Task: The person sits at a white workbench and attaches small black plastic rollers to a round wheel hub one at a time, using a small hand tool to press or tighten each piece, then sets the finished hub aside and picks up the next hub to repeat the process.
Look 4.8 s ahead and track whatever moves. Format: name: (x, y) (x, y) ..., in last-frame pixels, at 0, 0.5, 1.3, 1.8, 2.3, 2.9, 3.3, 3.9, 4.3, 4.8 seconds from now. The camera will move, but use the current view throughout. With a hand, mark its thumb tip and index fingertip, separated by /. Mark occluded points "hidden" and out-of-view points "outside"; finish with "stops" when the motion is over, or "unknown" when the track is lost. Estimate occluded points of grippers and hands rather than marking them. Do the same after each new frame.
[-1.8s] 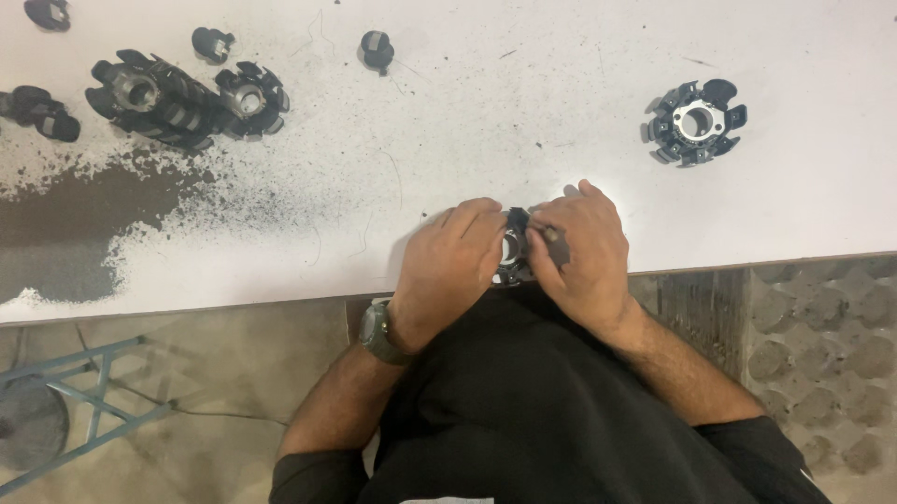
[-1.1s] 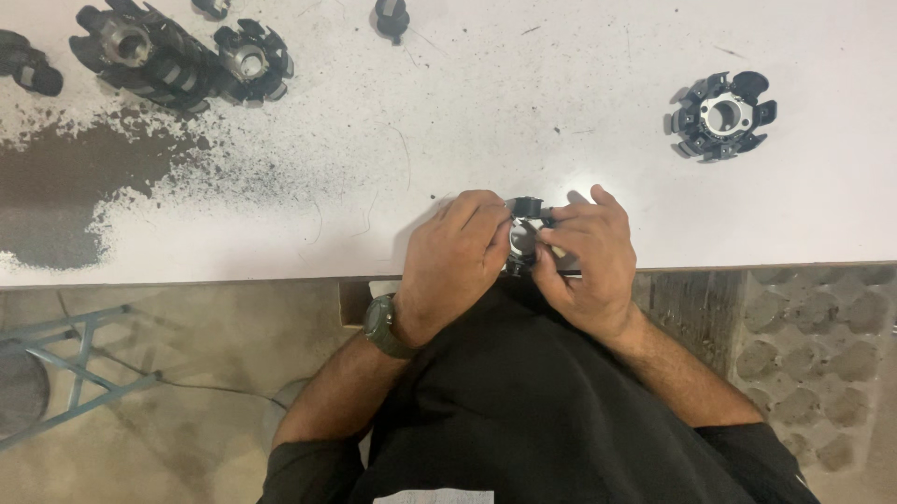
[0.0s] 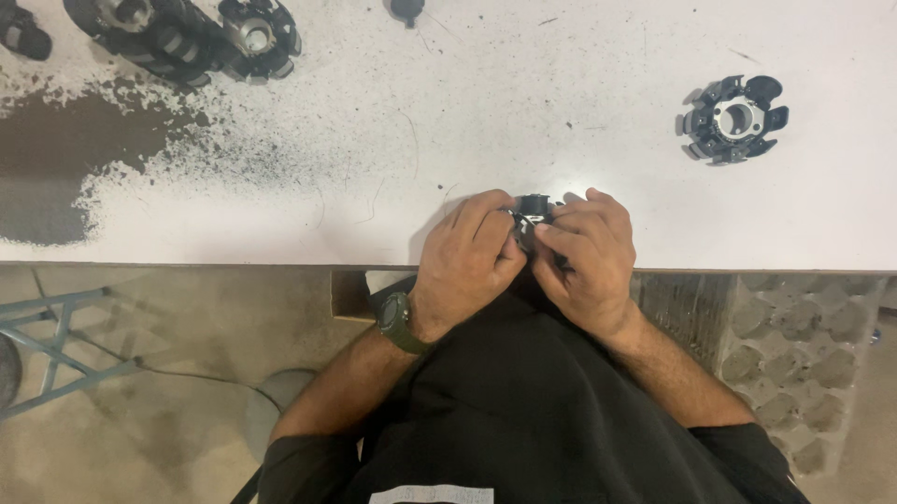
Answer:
black toothed hub with metal center: (527, 235) (559, 215) (658, 140) stops
black toothed hub with metal center: (258, 36) (258, 36) (258, 36) (255, 27) (330, 80) (330, 80) (333, 74) (488, 218) (504, 226) (504, 223)
small black plastic roller: (405, 7) (405, 7) outside (450, 87) stops
small blade with taped handle: (547, 238) (595, 210) (675, 163) (662, 159) (663, 166) (668, 159) (671, 162) (674, 169) (606, 201) (562, 215)
left hand: (510, 235)/(508, 222) (433, 185)/(431, 177) (440, 0)/outside (302, 37)/(266, 22) (406, 171)/(357, 133) (374, 226)/(348, 179) (382, 105)/(291, 8) (508, 254)/(482, 143) (543, 277)/(564, 252) (512, 225)/(507, 206)
right hand: (538, 239)/(541, 230) (576, 230)/(567, 217) (662, 177)/(662, 169) (659, 179)/(659, 172) (658, 187)/(659, 176) (667, 180)/(669, 168) (669, 179)/(670, 169) (673, 192)/(676, 182) (609, 222)/(611, 215) (567, 232)/(565, 227)

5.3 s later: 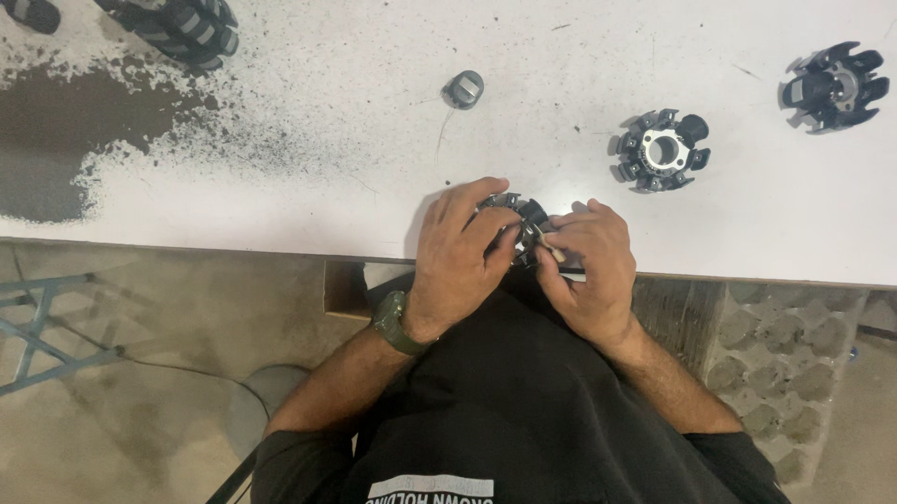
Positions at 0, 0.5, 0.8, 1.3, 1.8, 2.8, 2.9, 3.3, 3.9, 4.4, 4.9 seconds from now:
small blade with taped handle: (552, 249) (550, 247) (549, 246) (557, 242) (551, 247) (558, 248) (557, 249) (554, 248) (548, 249) (545, 248) (564, 224)
left hand: (514, 233)/(512, 217) (517, 239)/(514, 228) (520, 230)/(512, 221) (512, 229)/(507, 224) (518, 244)/(514, 237) (519, 231)/(515, 219) (519, 231)/(515, 219) (515, 233)/(513, 220) (505, 238)/(503, 229) (504, 235)/(502, 229) (496, 224)/(493, 194)
right hand: (540, 249)/(552, 237) (539, 244)/(547, 231) (540, 245)/(548, 231) (546, 243)/(558, 233) (542, 246)/(548, 234) (545, 246)/(557, 239) (544, 244)/(555, 237) (544, 245)/(550, 234) (537, 249)/(546, 241) (534, 243)/(538, 242) (558, 228)/(570, 219)

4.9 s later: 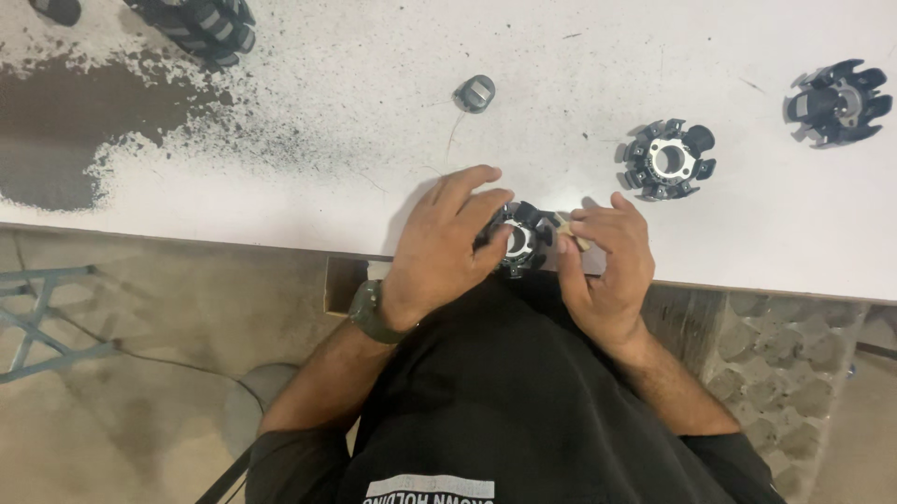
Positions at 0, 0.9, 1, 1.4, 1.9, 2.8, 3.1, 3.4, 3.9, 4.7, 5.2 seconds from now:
black toothed hub with metal center: (514, 239) (506, 239) (507, 237) (507, 238) (515, 241) (515, 242) (517, 242) (518, 241) (520, 237) (567, 227) (666, 150)
small blade with taped handle: (570, 230) (553, 234) (554, 237) (553, 231) (544, 253) (539, 252) (541, 253) (541, 253) (535, 238) (575, 163) (575, 163)
left hand: (503, 228)/(501, 198) (505, 204)/(502, 197) (503, 218)/(502, 208) (504, 237)/(506, 223) (498, 223)/(498, 213) (490, 238)/(489, 230) (493, 238)/(490, 229) (496, 235)/(493, 228) (499, 234)/(493, 227) (465, 219)/(467, 209) (473, 228)/(472, 218)
right hand: (564, 234)/(576, 225) (537, 231)/(550, 220) (536, 232)/(548, 221) (536, 229)/(545, 217) (531, 250)/(536, 241) (528, 250)/(535, 244) (530, 249)/(537, 242) (529, 249)/(538, 244) (532, 244)/(537, 236) (540, 260)/(562, 235) (621, 190)/(660, 163)

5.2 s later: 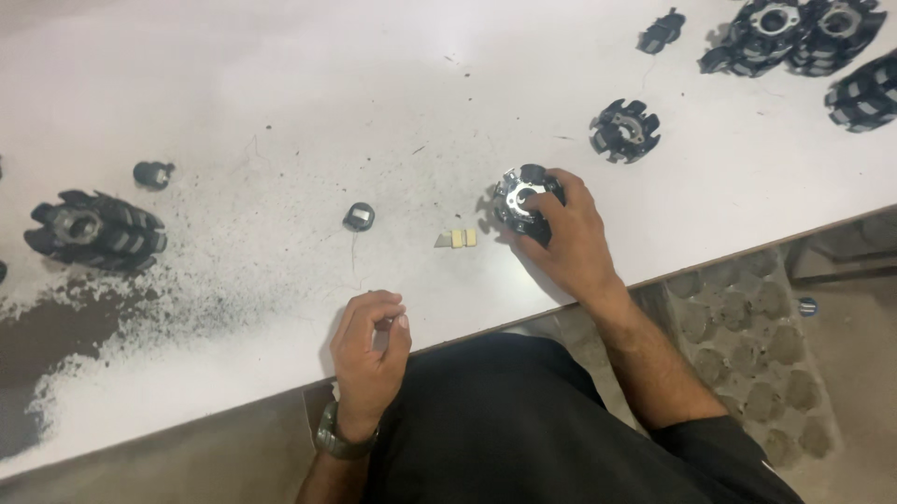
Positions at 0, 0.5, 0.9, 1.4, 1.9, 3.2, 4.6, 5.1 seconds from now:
black toothed hub with metal center: (524, 214) (636, 121) (730, 125) (804, 87) hidden hidden hidden hidden
black toothed hub with metal center: (530, 197) (643, 101) (742, 103) (825, 62) hidden hidden hidden hidden
black toothed hub with metal center: (625, 130) (681, 133) (724, 134) (788, 95) hidden hidden hidden hidden
small blade with taped handle: (458, 238) (458, 238) (458, 238) (458, 238) (458, 238) (400, 311) (500, 250) (490, 255)
stack of black toothed hubs: (108, 235) (108, 235) (108, 235) (108, 235) (108, 235) (108, 235) (295, 290) (292, 290)
black toothed hub with metal center: (77, 227) (77, 227) (77, 227) (77, 227) (77, 227) (77, 227) (277, 289) (435, 297)
left hand: (400, 317)/(396, 309) (403, 317)/(400, 307) (408, 309)/(405, 300) (409, 308)/(406, 299) (243, 362)/(229, 350) (56, 268)/(15, 254) (342, 299)/(252, 249) (479, 322)/(420, 251)
right hand: (512, 238)/(530, 208) (613, 146)/(639, 105) (684, 137)/(729, 110) (765, 86)/(835, 50) (661, 121)/(687, 97) (429, 306)/(426, 293) (501, 261)/(506, 250) (498, 266)/(509, 249)

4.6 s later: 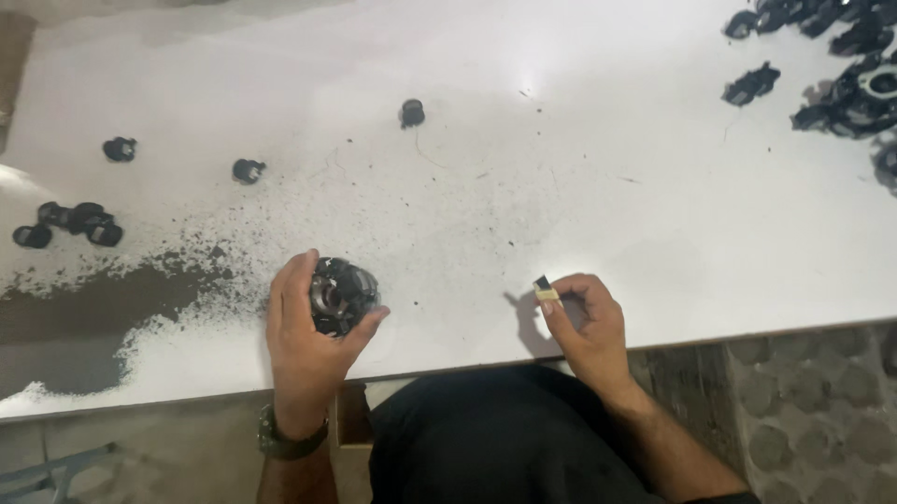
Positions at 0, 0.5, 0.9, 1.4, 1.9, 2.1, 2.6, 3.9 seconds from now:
small blade with taped handle: (545, 291) (536, 295) (514, 299) (526, 295) (534, 325) (518, 346) stops
black toothed hub with metal center: (329, 295) (473, 327) (476, 328) (477, 331) (484, 335) (483, 335) (484, 335) (489, 331)
left hand: (385, 314)/(315, 255) (513, 360)/(466, 280) (482, 345)/(486, 325) (491, 345)/(479, 321) (487, 340)/(481, 324) (480, 341)/(476, 328) (484, 342)/(480, 335) (484, 329)/(478, 322)
right hand: (545, 302)/(552, 292) (541, 307)/(555, 292) (530, 308)/(528, 291) (541, 298)/(538, 285) (534, 328)/(542, 314) (517, 346)/(516, 335) stops

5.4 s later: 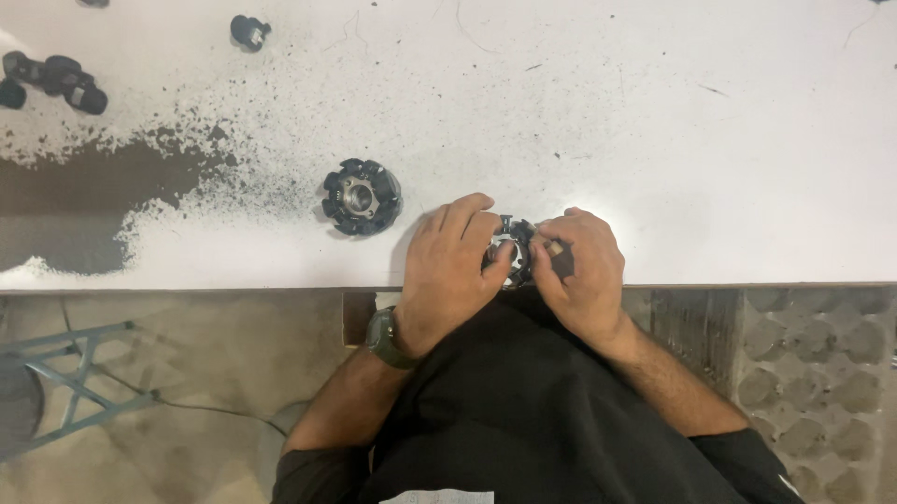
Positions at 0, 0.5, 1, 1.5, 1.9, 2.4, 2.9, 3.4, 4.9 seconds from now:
small blade with taped handle: (552, 245) (550, 245) (550, 247) (548, 249) (545, 250) (541, 268) (530, 268) (536, 271) (516, 252)
left hand: (505, 247)/(495, 229) (503, 244)/(493, 232) (497, 233)/(495, 225) (499, 226)/(496, 220) (482, 256)/(481, 252) (490, 247)/(492, 237) (488, 261)/(489, 246) (498, 264)/(492, 253) (488, 255)/(483, 255)
right hand: (537, 243)/(545, 227) (535, 244)/(545, 229) (533, 247)/(542, 231) (530, 248)/(538, 238) (530, 248)/(539, 236) (529, 268)/(539, 259) (520, 269)/(527, 260) (526, 268)/(532, 262) (519, 261)/(516, 258)

